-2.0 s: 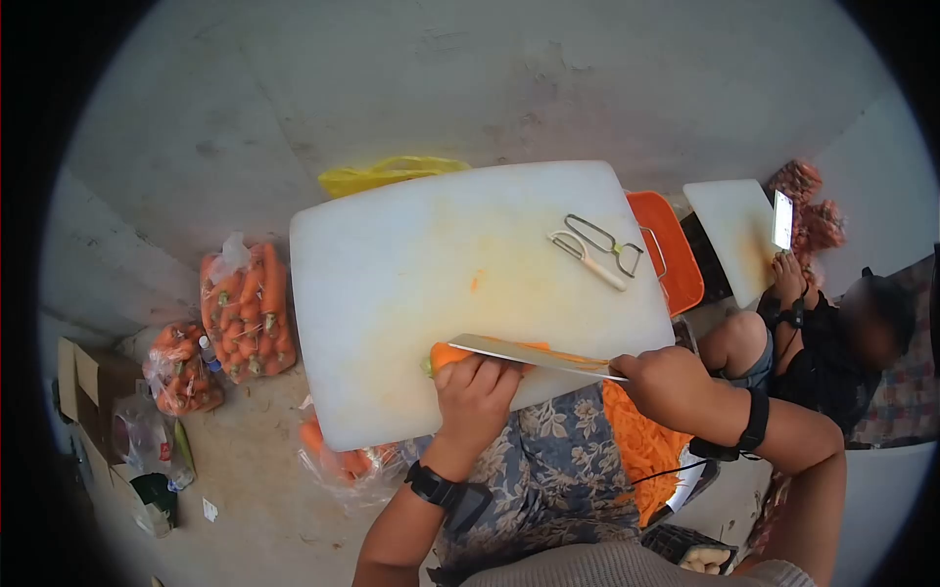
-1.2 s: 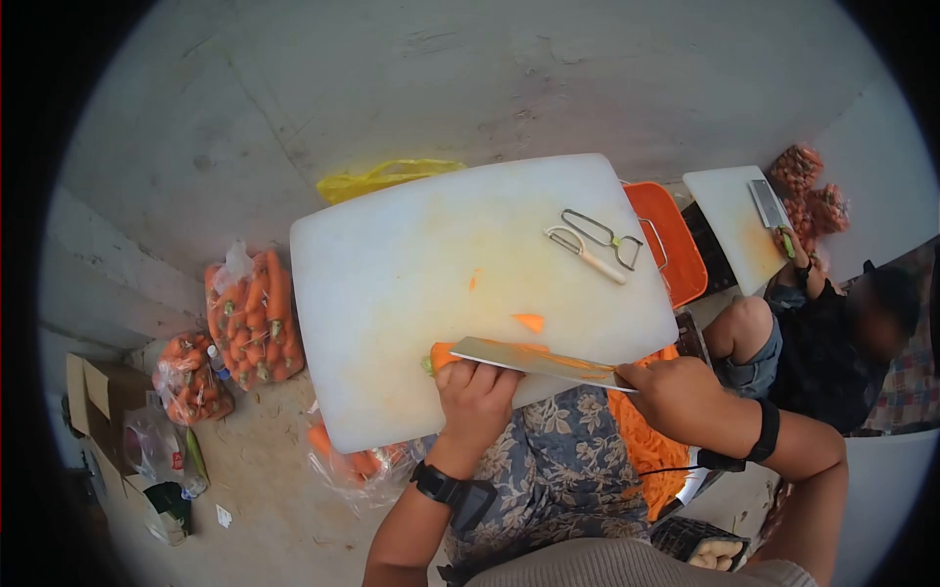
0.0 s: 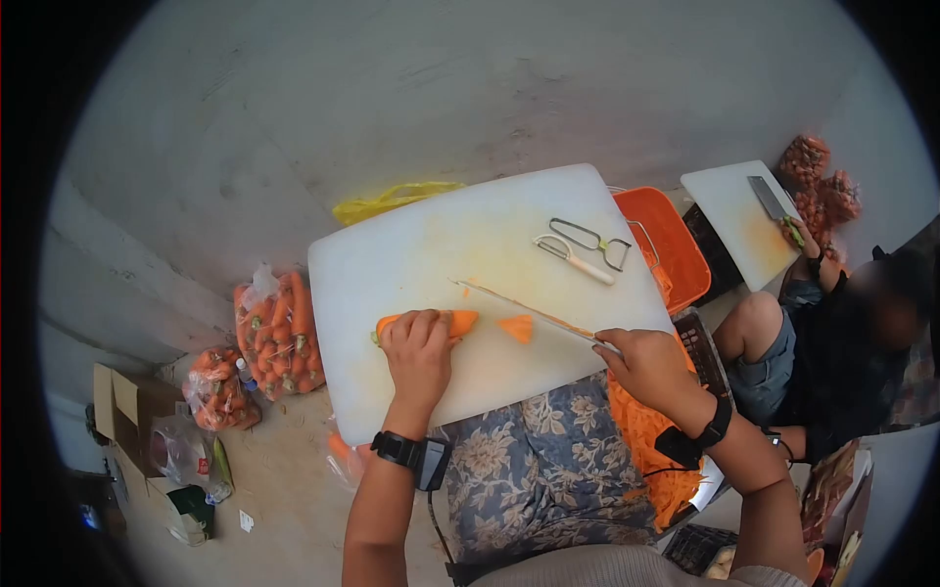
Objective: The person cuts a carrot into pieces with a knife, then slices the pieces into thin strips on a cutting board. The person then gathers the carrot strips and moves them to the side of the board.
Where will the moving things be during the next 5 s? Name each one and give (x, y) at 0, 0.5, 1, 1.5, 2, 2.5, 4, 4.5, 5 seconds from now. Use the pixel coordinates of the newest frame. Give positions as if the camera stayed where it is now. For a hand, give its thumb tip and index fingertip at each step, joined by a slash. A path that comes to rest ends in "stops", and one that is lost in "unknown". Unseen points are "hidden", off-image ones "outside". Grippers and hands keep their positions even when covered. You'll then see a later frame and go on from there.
steel cleaver: (532, 311) (554, 310) (555, 306) (525, 355) (537, 357) (514, 367) (514, 370) (521, 371) (502, 369)
large peeled carrot: (426, 326) (397, 303) stops
small carrot tip piece: (515, 327) (515, 327) (535, 354) hidden hidden hidden (529, 348) stops
left hand: (452, 338)/(451, 317) (462, 322)/(453, 293) (532, 352)/(535, 339) (537, 378)/(536, 365) (532, 382)/(535, 367) stops
right hand: (599, 351)/(603, 342) (611, 349)/(621, 350) (610, 347)/(619, 346) (610, 381)/(602, 361) (627, 372)/(606, 349) (605, 371)/(579, 345) (604, 374)/(575, 348) (621, 378)/(586, 353) (600, 375)/(565, 348)

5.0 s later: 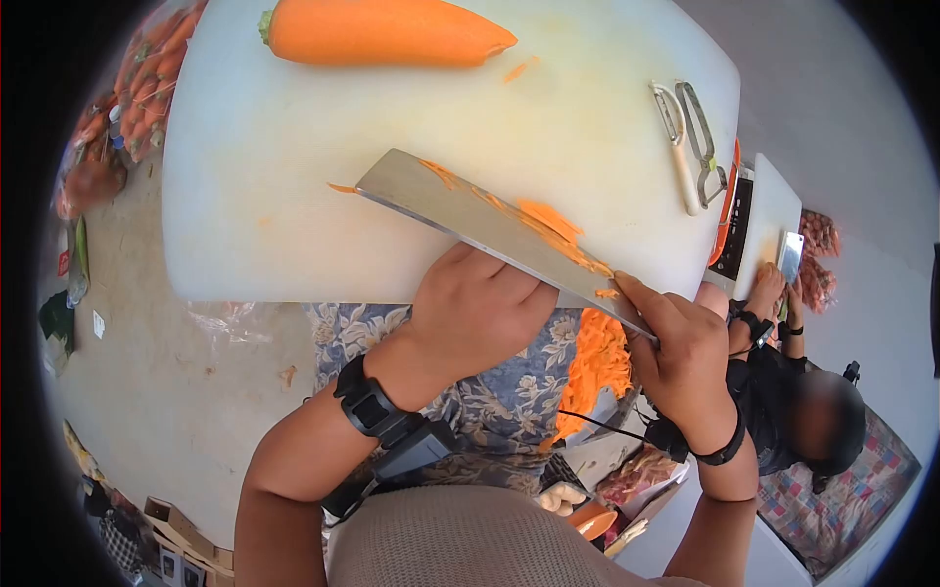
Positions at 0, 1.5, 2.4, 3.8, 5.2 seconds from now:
steel cleaver: (492, 230) (505, 235) (502, 184) (532, 241) (727, 249)
small carrot tip piece: (548, 222) (550, 222) (549, 218) (564, 228) (576, 232)
white-handled peeler: (677, 150) (677, 150) (677, 150) (677, 150) (697, 170)
left hand: (528, 293)/(546, 273) (525, 297)/(538, 279) (535, 284)/(535, 277) (558, 281)/(566, 266) (666, 170)/(718, 128)
right hand: (634, 335)/(623, 275) (640, 343)/(628, 293) (619, 327)/(607, 280) (608, 334)/(619, 321) (683, 342)/(670, 323)

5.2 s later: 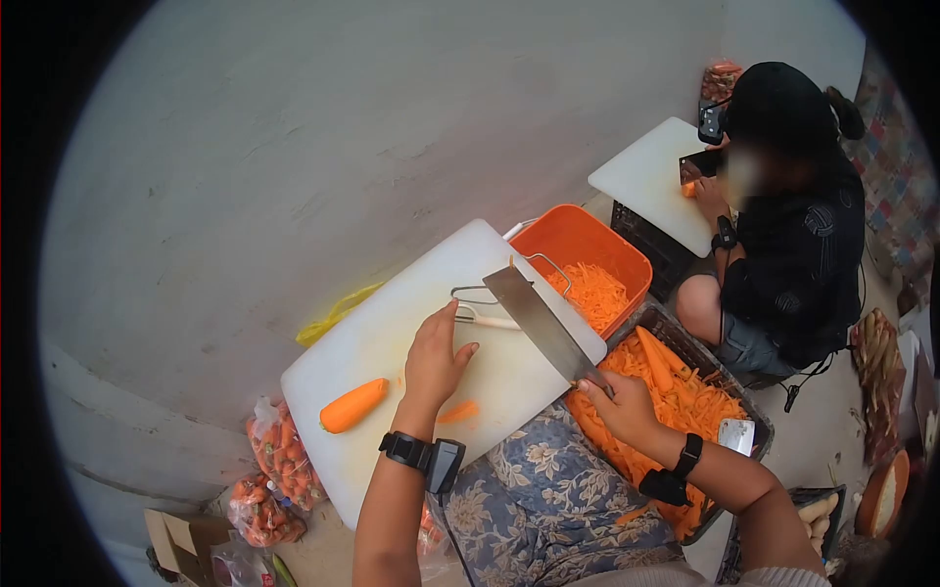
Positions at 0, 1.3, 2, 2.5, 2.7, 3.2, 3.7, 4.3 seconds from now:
steel cleaver: (536, 320) (456, 418) (615, 252) (468, 345) (469, 349) (497, 336) (467, 356) (387, 406)
large peeled carrot: (354, 405) (360, 400) (360, 407) (412, 432) (400, 434) (394, 427) (409, 429) (399, 438)
white-handled peeler: (485, 318) (403, 339) stops
metal wire peeler: (476, 293) (410, 316) stops
left hand: (468, 345)/(453, 304) (347, 385)/(329, 375) (376, 417)/(339, 405) (428, 448)/(388, 424) (414, 450)/(372, 431) (422, 458)/(399, 450) (426, 448)/(397, 409) (417, 453)/(386, 432)
right hand: (581, 386)/(582, 381) (515, 455)/(530, 461) (613, 292)/(630, 296) (520, 379)/(539, 384) (516, 382)/(536, 384) (532, 379)/(552, 376) (523, 399)/(536, 382) (455, 433)/(466, 423)

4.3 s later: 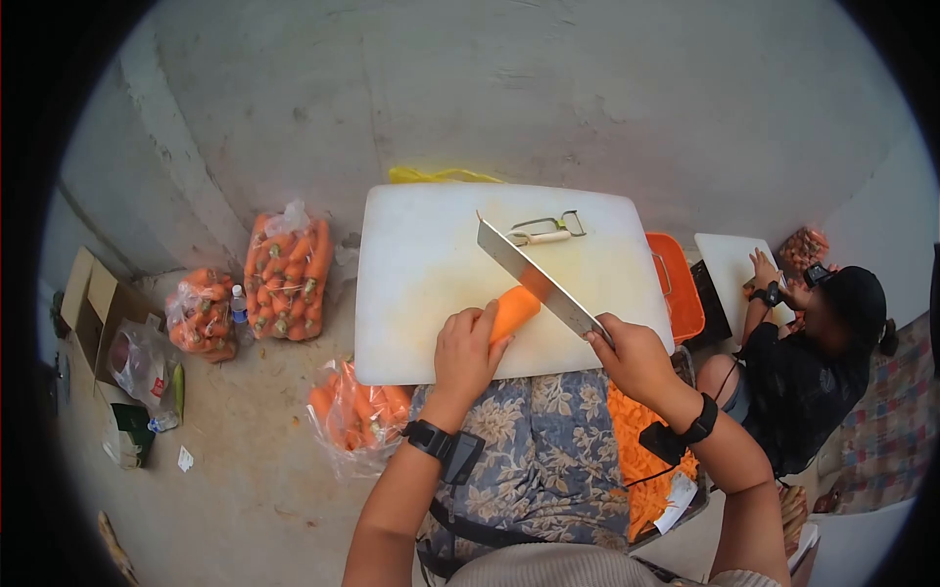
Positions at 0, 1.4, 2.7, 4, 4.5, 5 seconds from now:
steel cleaver: (535, 277) (527, 282) (650, 287) (637, 280) (516, 296) (513, 293)
large peeled carrot: (507, 314) (503, 313) (482, 325) (498, 311) (486, 317) (488, 316)
left hand: (507, 338)/(493, 301) (505, 340)/(491, 306) (555, 311)/(551, 275) (494, 327)/(480, 306) (477, 345)/(465, 322) (479, 345)/(468, 323)
right hand: (592, 335)/(599, 333) (572, 331)/(585, 332) (669, 338)/(676, 341) (657, 339)/(661, 342) (570, 351)/(584, 355) (564, 346)/(577, 347)

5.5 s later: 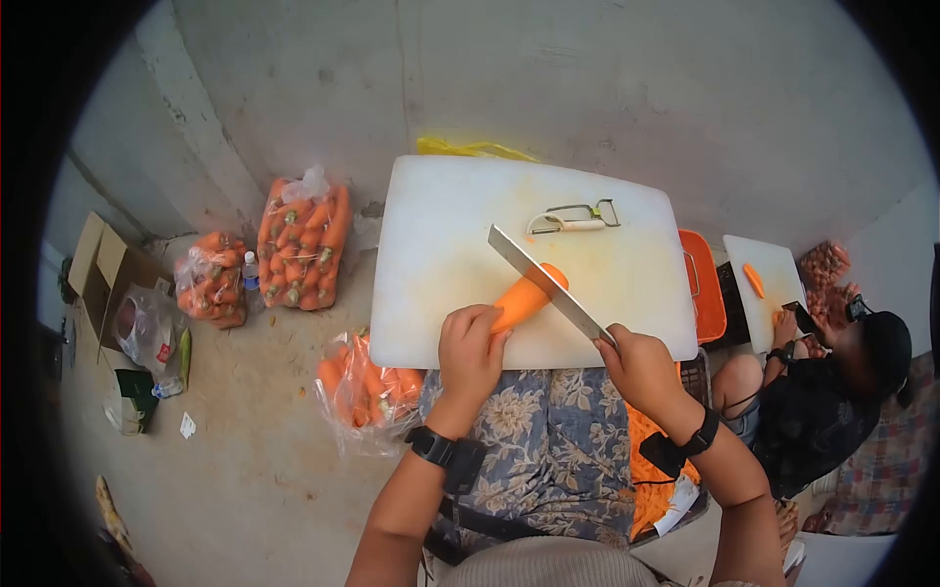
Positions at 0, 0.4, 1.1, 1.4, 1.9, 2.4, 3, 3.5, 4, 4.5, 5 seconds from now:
steel cleaver: (545, 283) (543, 290) (551, 290) (535, 280) (532, 250) (517, 290) (508, 291) (579, 268) (685, 270) (654, 275) (663, 272)
large peeled carrot: (520, 301) (519, 312) (517, 310) (516, 313) (518, 314) (510, 310) (500, 312) (494, 309) (512, 286) (493, 249) (476, 259)
cylindrical carrot chunk: hidden hidden hidden hidden hidden hidden (533, 292) (533, 292) (536, 289) (517, 249) (506, 245)
left hand: (505, 331)/(496, 312) (510, 331)/(507, 302) (504, 335)/(496, 309) (505, 339)/(493, 321) (504, 341)/(494, 323) (501, 336)/(492, 317) (498, 329)/(484, 312) (489, 333)/(474, 309) (527, 314)/(537, 269) (519, 265)/(523, 219) (622, 340)/(633, 308)
right hand: (597, 343)/(611, 346) (592, 340)/(606, 344) (597, 347)/(607, 351) (598, 356)/(606, 357) (592, 353)/(603, 352) (574, 358)/(590, 362) (559, 348)/(574, 350) (609, 353)/(612, 352) (691, 333)/(692, 337) (675, 334)/(681, 341) (677, 332)/(683, 339)

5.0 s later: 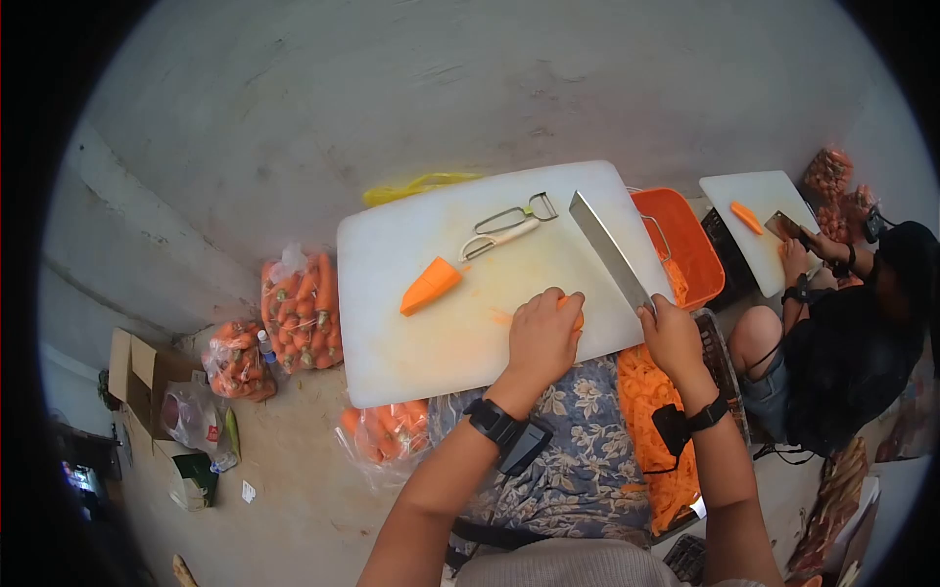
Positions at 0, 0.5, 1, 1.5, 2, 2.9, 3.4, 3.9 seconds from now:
steel cleaver: (609, 249) (529, 270) (475, 328) (457, 306) (474, 329) (551, 268) (595, 269) (599, 264)
thick carrot chunk: (573, 314) (492, 339) (492, 339) (493, 338) (486, 341) (491, 321) (488, 320) (483, 328)
carrot half chunk: hidden hidden hidden hidden hidden (479, 345) (567, 305) (560, 309)
left hand: (577, 335)/(578, 299) (500, 356)/(472, 338) (493, 360)/(475, 346) (494, 359)/(474, 347) (486, 357)/(468, 345) (483, 362)/(466, 343) (576, 321)/(560, 293) (491, 344)/(469, 313)
right hand: (642, 309)/(653, 314) (587, 340)/(600, 340) (543, 371)/(564, 370) (530, 365)/(550, 364) (540, 374)/(560, 375) (605, 331)/(620, 335) (635, 323)/(650, 327) (637, 316)/(652, 320)

